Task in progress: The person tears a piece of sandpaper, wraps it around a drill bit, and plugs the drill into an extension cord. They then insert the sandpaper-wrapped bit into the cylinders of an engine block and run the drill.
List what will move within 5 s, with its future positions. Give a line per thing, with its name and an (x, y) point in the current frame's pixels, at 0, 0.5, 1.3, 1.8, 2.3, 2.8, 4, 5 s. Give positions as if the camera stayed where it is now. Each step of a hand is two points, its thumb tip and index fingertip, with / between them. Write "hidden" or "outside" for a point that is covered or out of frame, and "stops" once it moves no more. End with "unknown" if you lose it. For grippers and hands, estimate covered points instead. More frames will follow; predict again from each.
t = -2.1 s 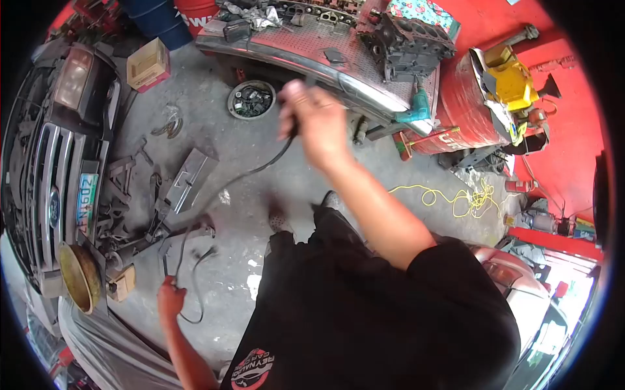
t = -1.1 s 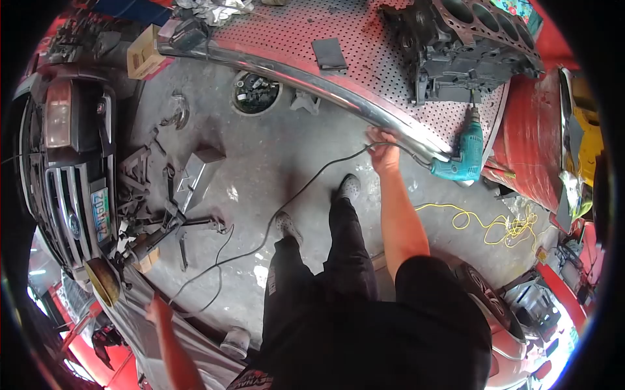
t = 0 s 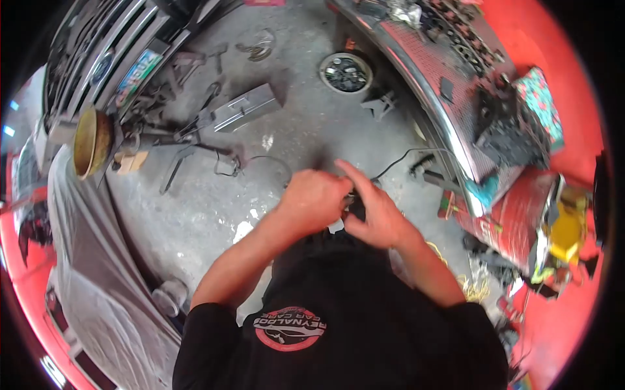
black power cord: (386, 170) (200, 201) (363, 281) (385, 179) (431, 232) (406, 210) (415, 224) (495, 251)
yellow extension cord with socket: (435, 250) (435, 250) (435, 250) (435, 250) (435, 250) (414, 231) (400, 257) (420, 262)
left hand: (346, 200)/(337, 190) (218, 167)/(209, 179) (316, 135)/(316, 156) (298, 145)/(289, 143) (405, 219)/(402, 215) (387, 225)/(383, 223) (406, 253)/(402, 253) (468, 194)/(482, 179)
right hand: (335, 219)/(341, 172) (380, 143)/(401, 124) (328, 242)/(328, 226) (362, 249)/(362, 244) (398, 247)/(404, 242) (399, 226)/(393, 229) (406, 257)/(403, 255) (446, 256)/(442, 255)

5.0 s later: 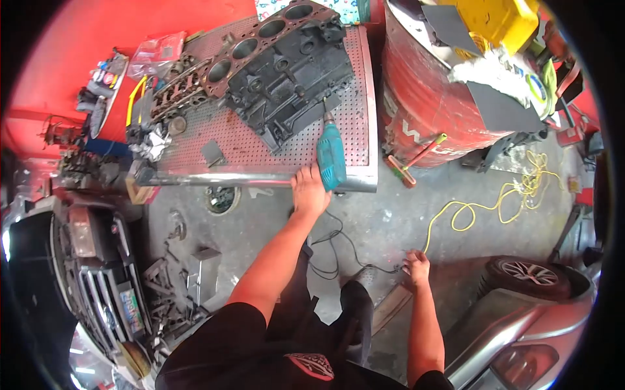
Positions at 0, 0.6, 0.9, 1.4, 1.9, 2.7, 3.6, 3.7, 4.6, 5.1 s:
teal electric drill: (330, 156) (295, 178) (290, 194) (351, 177) (356, 217) (316, 206) (305, 203) (302, 201) (302, 189) (292, 192)
sandpaper strip with yellow backing: (317, 110) (317, 110) (317, 110) (317, 110) (329, 116) (278, 95) (276, 92) (284, 74) (325, 60) (302, 61)
left hand: (326, 191)/(314, 162) (276, 201)/(282, 180) (278, 237)/(282, 186) (368, 185)/(370, 148) (329, 134)/(322, 114) (308, 76)/(305, 74) (303, 81)/(309, 80) (306, 75)/(313, 74) (323, 64)/(336, 57) (303, 61)/(309, 61)
right hand: (408, 252)/(409, 250) (291, 176)/(306, 176) (286, 199)/(305, 187) (353, 199)/(371, 171) (349, 216)/(371, 205) (300, 195)/(332, 194) (292, 192)/(322, 193) (292, 190)/(321, 192) (279, 188)/(322, 192) (271, 191)/(314, 185)

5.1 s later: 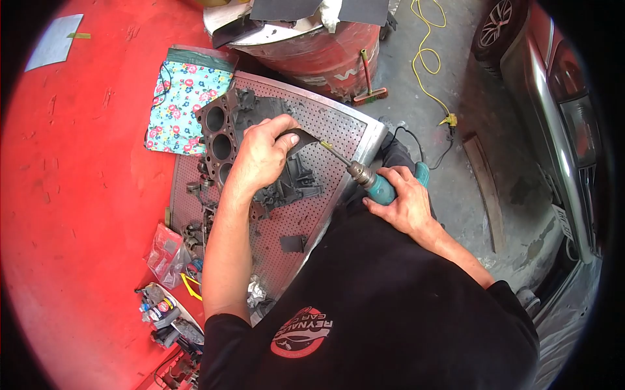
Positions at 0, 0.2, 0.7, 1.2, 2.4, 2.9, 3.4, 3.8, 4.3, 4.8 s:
sandpaper strip with yellow backing: (299, 138) (299, 141) (282, 178) (278, 201) (289, 201) (283, 219) (288, 223) (293, 223) (303, 226) (315, 176)
left hand: (293, 137)/(292, 133) (292, 139)/(292, 134) (290, 145)/(290, 131) (295, 142)/(297, 135) (310, 144)/(311, 146) (299, 153)/(304, 163) (298, 162)/(303, 169) (300, 160)/(302, 166) (308, 164)/(308, 170) (316, 184)/(317, 174)
right hand: (370, 203)/(379, 172) (370, 204)/(379, 173) (369, 200)/(379, 169) (364, 198)/(373, 169) (362, 197)/(367, 170) (363, 199)/(363, 174) (362, 201)/(357, 173) (366, 200)/(359, 173) (368, 202)/(360, 174) (375, 199)/(367, 169)

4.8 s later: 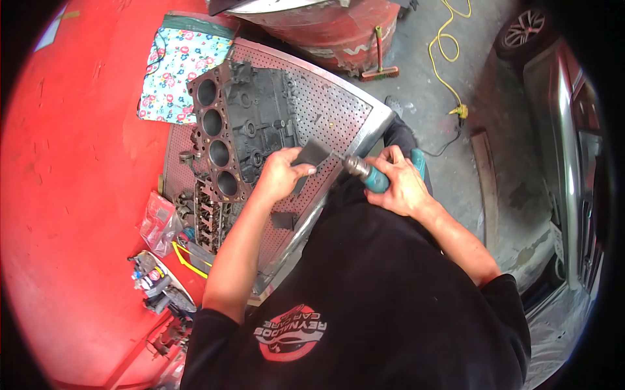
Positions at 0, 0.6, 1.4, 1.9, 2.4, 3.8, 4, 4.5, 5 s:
teal electric drill: (379, 178) (367, 189) (365, 162) (355, 159) (351, 158) (197, 316) (191, 321) (189, 317) (184, 314)
sandpaper strip with yellow backing: (310, 161) (314, 125) (292, 27) outside outside (132, 285) (132, 275) (134, 275) (137, 278)
four-cylinder engine block: (239, 127) (239, 127) (239, 127) (239, 127) (239, 127) (239, 127) (239, 127) (237, 133) (230, 142)
left hand: (310, 172)/(312, 160) (308, 123)/(324, 98) (370, 185)/(345, 150) (362, 174)/(339, 152) (361, 177)/(338, 152) (244, 319)/(235, 297) (224, 324)/(196, 299) (217, 321)/(194, 296) (211, 321)/(189, 297)
right hand: (371, 197)/(367, 163) (364, 211)/(353, 177) (350, 148)/(335, 100) (329, 158)/(321, 91) (326, 145)/(318, 98) (193, 329)/(173, 300) (194, 209)/(190, 191) (210, 184)/(219, 165) (175, 173)/(185, 168)

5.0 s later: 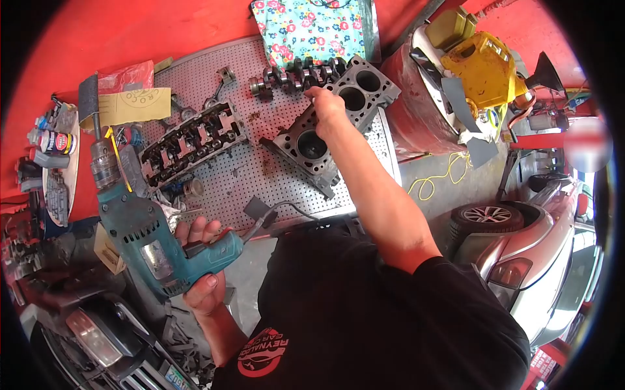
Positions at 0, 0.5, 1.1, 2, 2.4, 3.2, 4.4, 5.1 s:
teal electric drill: (146, 242) (146, 219) (191, 204) (224, 255) (232, 249) (228, 227) (247, 179) (285, 191)
sandpaper strip with yellow backing: (125, 105) (134, 87) (187, 58) (237, 79) (262, 65) (264, 65) (313, 59) (360, 109)
four-cylinder engine block: (334, 122) (336, 122) (331, 124) (336, 156) (347, 152) stops
left hand: (211, 283)/(180, 219) (207, 266)/(183, 203) (279, 252)/(226, 192) (305, 320)/(265, 241) (304, 325)/(272, 242) (296, 308)/(270, 227) (287, 282)/(274, 196) (286, 302)/(255, 210)
right hand: (306, 87)/(308, 94) (319, 147)/(337, 139) (372, 65)/(386, 51) (398, 140)/(411, 133) (321, 174)/(330, 166) (309, 137)/(309, 140) (321, 186)/(325, 180) (341, 241)/(348, 224)

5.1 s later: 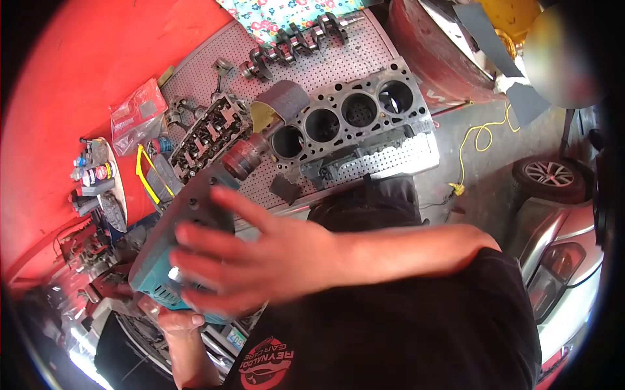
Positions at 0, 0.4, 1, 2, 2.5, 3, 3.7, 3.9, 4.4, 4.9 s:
teal electric drill: (186, 239) (217, 224) (267, 172) (261, 135) (258, 129) (254, 127) (253, 108) (252, 113) (248, 124) (271, 84)
sandpaper strip with yellow backing: (278, 104) (311, 124) (348, 125) hidden hidden hidden hidden hidden hidden hidden
left hand: (196, 315)/(190, 242) (228, 289)/(227, 217) (243, 224)/(247, 206) (233, 164)/(237, 146) (231, 156)/(233, 140) (227, 152)/(233, 137) (222, 124)/(234, 109) (221, 132)/(232, 117) (219, 146)/(228, 131) (233, 92)/(247, 82)
right hand: (236, 276)/(209, 277) (243, 211)/(217, 182) (288, 184)/(299, 127) (277, 155)/(292, 105) (272, 148)/(288, 101) (271, 151)/(284, 98) (268, 130)/(284, 81) (268, 134)/(282, 85) (268, 146)/(279, 96) (281, 116)/(312, 63)

